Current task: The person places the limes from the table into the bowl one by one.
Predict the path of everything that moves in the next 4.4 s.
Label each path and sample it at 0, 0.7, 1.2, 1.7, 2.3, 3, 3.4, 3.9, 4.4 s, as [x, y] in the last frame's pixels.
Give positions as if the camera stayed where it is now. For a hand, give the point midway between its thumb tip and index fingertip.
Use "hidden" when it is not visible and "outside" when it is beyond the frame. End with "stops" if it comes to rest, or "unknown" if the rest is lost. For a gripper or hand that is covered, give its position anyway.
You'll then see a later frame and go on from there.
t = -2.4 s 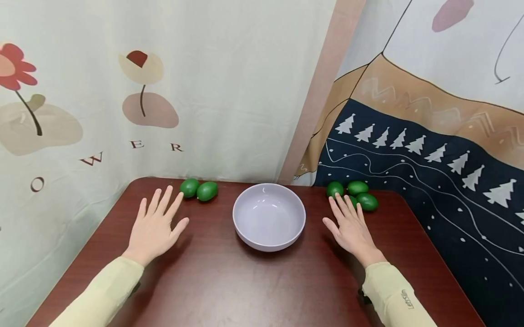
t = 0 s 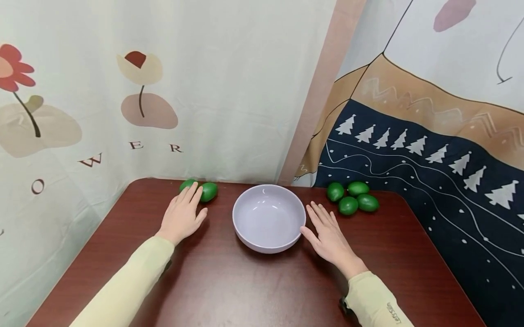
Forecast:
green lime: [208, 192] [208, 192] [208, 192] [208, 192] [210, 190] [210, 192] [211, 194] [215, 194] [220, 195]
left hand: [195, 198] [202, 191] [205, 191] [203, 190] [202, 191] [202, 192] [203, 194] [208, 194] [214, 195]

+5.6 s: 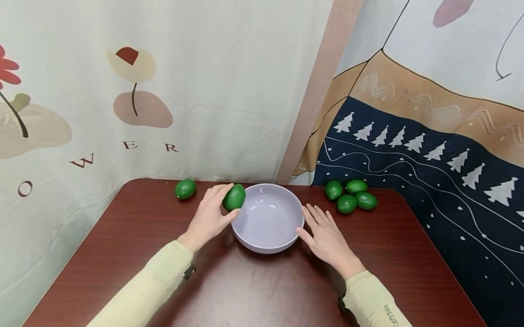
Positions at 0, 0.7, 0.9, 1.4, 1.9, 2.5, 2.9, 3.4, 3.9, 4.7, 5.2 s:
green lime: [234, 197] [244, 202] [246, 203] [252, 206] [257, 208] [258, 210] [258, 210] [259, 212] [261, 217] stops
left hand: [229, 198] [239, 202] [242, 203] [247, 207] [251, 210] [250, 214] [250, 215] [250, 215] [250, 214] [233, 207] [218, 202]

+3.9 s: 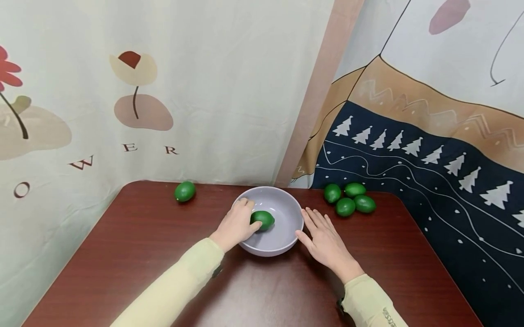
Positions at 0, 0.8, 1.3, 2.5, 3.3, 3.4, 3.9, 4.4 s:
left hand: [250, 216] [232, 209] [218, 205] [191, 195] [182, 192] [180, 192] [179, 189] [177, 189]

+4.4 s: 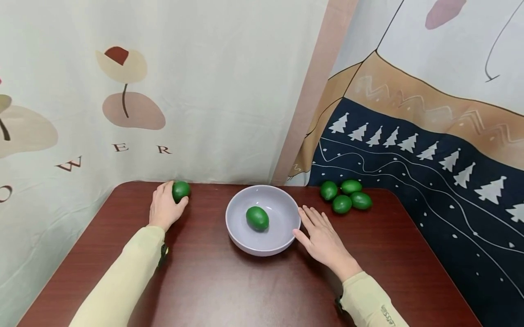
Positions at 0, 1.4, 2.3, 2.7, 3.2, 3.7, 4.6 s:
green lime: [180, 192] [180, 191] [175, 195] [180, 194] [186, 194] [190, 195] [205, 191]
left hand: [171, 190] [170, 190] [166, 194] [171, 193] [177, 193] [182, 194] [198, 191]

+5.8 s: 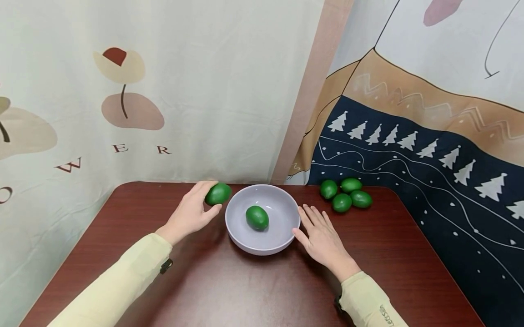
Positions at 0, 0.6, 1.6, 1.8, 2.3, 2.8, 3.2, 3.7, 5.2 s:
green lime: [219, 194] [227, 197] [239, 208] [241, 209] [246, 215] [249, 220] [252, 224] [255, 226] [251, 223]
left hand: [211, 194] [220, 198] [234, 207] [236, 209] [239, 215] [243, 222] [246, 225] [248, 226] [243, 222]

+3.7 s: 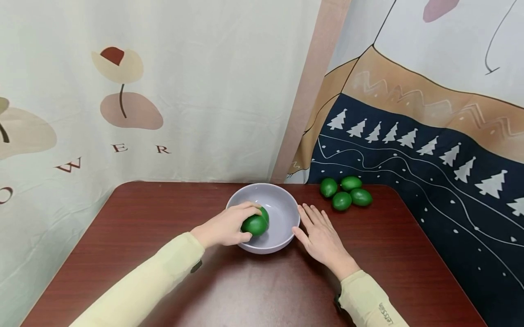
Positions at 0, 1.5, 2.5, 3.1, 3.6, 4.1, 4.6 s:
green lime: [255, 225] [250, 222] [248, 222] stops
left hand: [248, 225] [243, 221] [241, 221] [237, 222] [235, 218] [229, 214] [224, 212]

